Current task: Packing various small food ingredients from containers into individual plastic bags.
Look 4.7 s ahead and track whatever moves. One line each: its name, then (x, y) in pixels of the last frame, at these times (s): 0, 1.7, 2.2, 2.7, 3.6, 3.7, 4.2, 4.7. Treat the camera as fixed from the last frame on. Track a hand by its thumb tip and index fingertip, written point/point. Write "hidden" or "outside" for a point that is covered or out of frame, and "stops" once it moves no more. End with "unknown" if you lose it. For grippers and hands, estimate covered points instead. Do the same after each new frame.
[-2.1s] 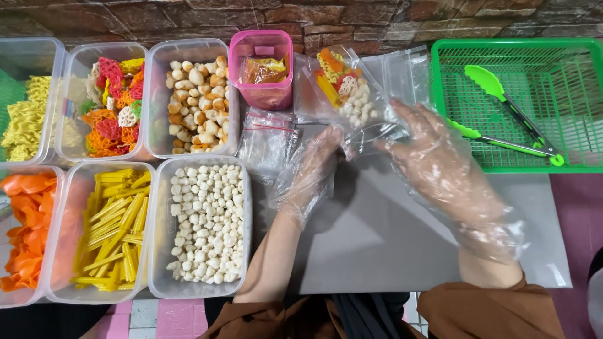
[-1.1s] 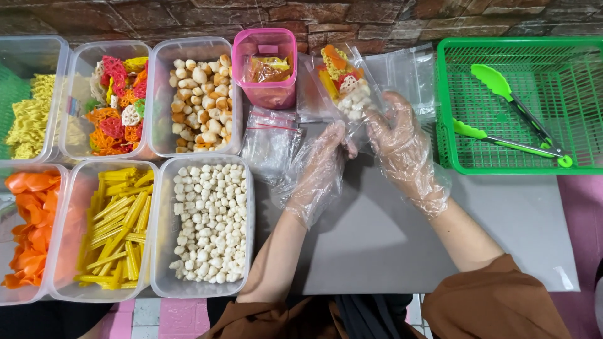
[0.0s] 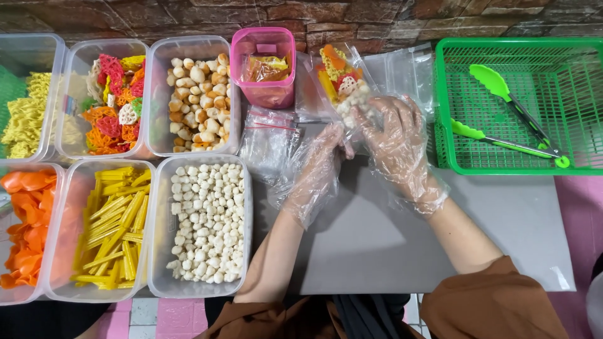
left hand: (338, 127)/(341, 145) (337, 126)/(318, 120) (342, 120)/(342, 116) (330, 127)/(345, 123) (342, 136)/(344, 147) (338, 134)/(336, 152) (269, 116)/(265, 99) (268, 103)/(245, 87)
right hand: (355, 127)/(355, 109) (405, 116)/(370, 97) (393, 122)/(364, 98) (400, 136)/(356, 140) (377, 188)/(369, 178) (376, 185)/(384, 190) (296, 111)/(283, 97) (249, 86)/(245, 75)

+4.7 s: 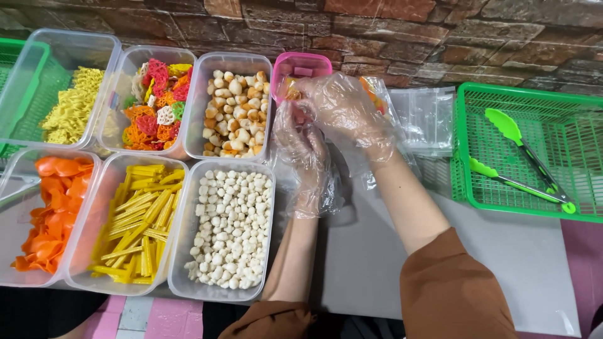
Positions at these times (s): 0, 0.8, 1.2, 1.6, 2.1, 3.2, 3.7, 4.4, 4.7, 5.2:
orange-brown seasoning sachet: (294, 90) (398, 90) (408, 110) (386, 123) (379, 137) (379, 139) (378, 133) (383, 129) (388, 129) (391, 128)
left hand: (307, 122)/(290, 105) (316, 132)/(316, 112) (381, 131)/(387, 121) (418, 100)/(408, 102) (409, 111)/(407, 106) (414, 100)/(406, 95) (411, 103)/(398, 91) (399, 104)/(394, 109) (390, 84)/(387, 97) (419, 107)/(412, 111)
right hand: (296, 105)/(292, 95) (420, 100)/(420, 82) (428, 122)/(440, 86) (409, 134)/(409, 106) (401, 116)/(402, 109) (397, 125)/(397, 103) (394, 122)/(391, 112) (397, 124)/(400, 112) (409, 123)/(412, 114) (404, 122)/(402, 110)

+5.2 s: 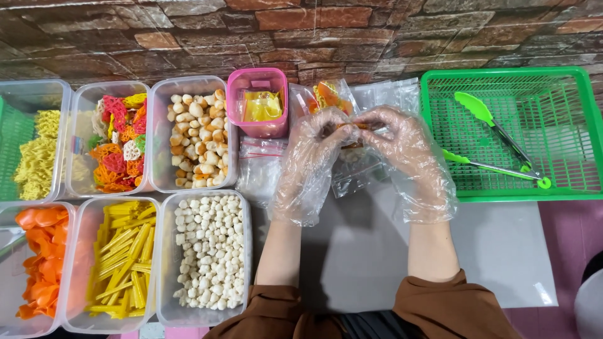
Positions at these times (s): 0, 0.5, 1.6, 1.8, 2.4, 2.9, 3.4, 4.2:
orange-brown seasoning sachet: (352, 133) (351, 130) (376, 140) (375, 196) (371, 189) (370, 182) (376, 176) (361, 164)
left hand: (362, 125)/(359, 127) (354, 123)/(343, 113) (340, 130)/(330, 114) (325, 131)/(316, 125) (336, 169)/(334, 176) (343, 173)/(345, 179) (349, 171)/(349, 179) (350, 166)/(350, 175)
right hand: (357, 134)/(354, 121) (360, 130)/(356, 122) (369, 153)/(370, 139) (370, 204)/(367, 189) (368, 196)/(374, 189) (378, 196)/(378, 173) (386, 188)/(389, 177) (369, 179)/(370, 159)

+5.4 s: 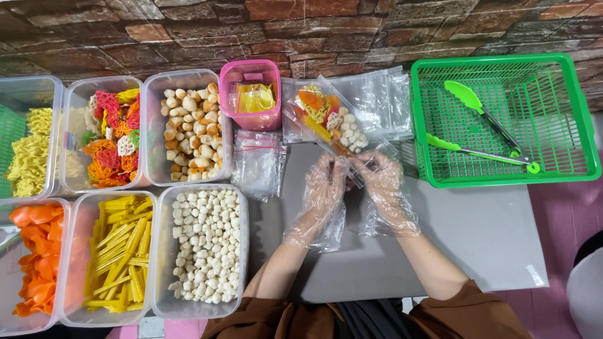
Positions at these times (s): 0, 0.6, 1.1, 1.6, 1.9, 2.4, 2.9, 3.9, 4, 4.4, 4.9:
orange-brown seasoning sachet: (341, 149) (342, 148) (313, 154) (313, 154) (313, 154) (313, 154) hidden hidden hidden hidden hidden
yellow oil sachet: (254, 98) (254, 98) (254, 98) (254, 98) (241, 96) (305, 97) (336, 137) (334, 136) stops
left hand: (344, 153)/(345, 165) (330, 154)/(328, 158) (280, 140)/(275, 128) (262, 133)/(236, 117) (267, 133)/(242, 118) (274, 139)/(267, 123) (335, 157)/(328, 143) (336, 117)/(338, 115) (336, 117)/(339, 116) (352, 119)/(350, 111) (340, 123)/(333, 107)
right hand: (351, 155)/(357, 153) (371, 175)/(371, 171) (336, 180)/(347, 188) (257, 100)/(260, 100) (256, 104)/(259, 96) (308, 99)/(316, 77) (343, 138)/(343, 122) (346, 120)/(341, 118) (345, 123)/(341, 120) (340, 125)/(341, 109) (344, 125)/(343, 121)

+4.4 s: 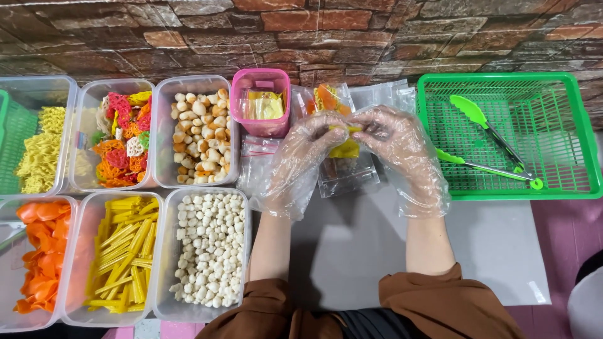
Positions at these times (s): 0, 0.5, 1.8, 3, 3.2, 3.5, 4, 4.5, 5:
orange-brown seasoning sachet: hidden hidden hidden (350, 163) (355, 162) (353, 161) (350, 158) (348, 155) (346, 152)
yellow oil sachet: (345, 143) (344, 142) (345, 130) (380, 198) (394, 191) (380, 187) (368, 179) (362, 176) (355, 167)
left hand: (362, 131)/(361, 123) (350, 134)/(343, 119) (346, 133)/(340, 116) (345, 171)/(347, 177) (346, 172)/(348, 178) (342, 171)/(345, 175) (345, 164)/(345, 169) stops
right hand: (349, 136)/(351, 121) (353, 136)/(352, 132) (341, 142)/(340, 122) (375, 201)/(377, 187) (391, 193)/(395, 179) (380, 190)/(380, 181) (363, 179)/(368, 169) (369, 186)/(371, 169) (366, 176)/(368, 167)

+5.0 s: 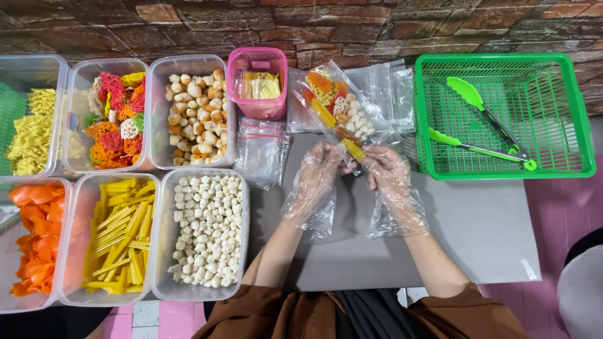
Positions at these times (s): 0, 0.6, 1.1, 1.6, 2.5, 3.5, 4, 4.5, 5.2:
clear plastic bag of mixed dry snacks: (338, 110) (335, 109) (332, 109) (333, 109) (340, 114) (333, 113) (324, 103) (324, 103) hidden
yellow oil sachet: (353, 150) (343, 141) (335, 135) (334, 135) (337, 136) (334, 134) (330, 138) hidden hidden
pale yellow seasoning sachet: (260, 87) (260, 87) (260, 87) (260, 87) (260, 87) (260, 87) (260, 87) (260, 87) (246, 61)
left hand: (343, 146)/(344, 152) (345, 144)/(344, 152) (346, 138)/(346, 149) (342, 143)/(344, 153) (343, 147)/(347, 156) (341, 141)/(345, 150) (325, 141)/(325, 155) (234, 88)/(231, 78) (238, 89)/(238, 77)
right hand: (364, 158)/(366, 149) (355, 150)/(359, 144) (347, 143)/(356, 143) (356, 159)/(350, 138) (368, 165)/(369, 139) (369, 167)/(348, 146) (373, 187)/(360, 177) (297, 117)/(275, 114) (252, 68)/(249, 62)

